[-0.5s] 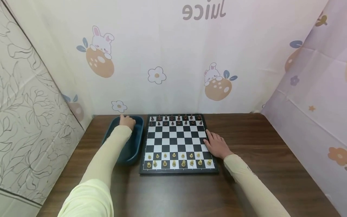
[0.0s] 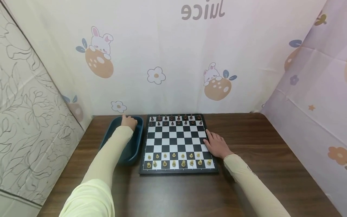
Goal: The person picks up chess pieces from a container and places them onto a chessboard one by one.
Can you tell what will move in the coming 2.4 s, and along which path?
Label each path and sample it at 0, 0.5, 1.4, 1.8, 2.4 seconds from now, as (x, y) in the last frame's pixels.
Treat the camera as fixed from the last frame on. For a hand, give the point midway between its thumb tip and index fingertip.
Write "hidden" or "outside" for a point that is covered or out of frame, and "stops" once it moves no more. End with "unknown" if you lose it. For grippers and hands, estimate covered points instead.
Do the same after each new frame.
gold chess pawn: hidden (131, 129) (186, 127) (209, 141) (209, 153)
left hand: (138, 127) (136, 126) (188, 136) (211, 146) (216, 152)

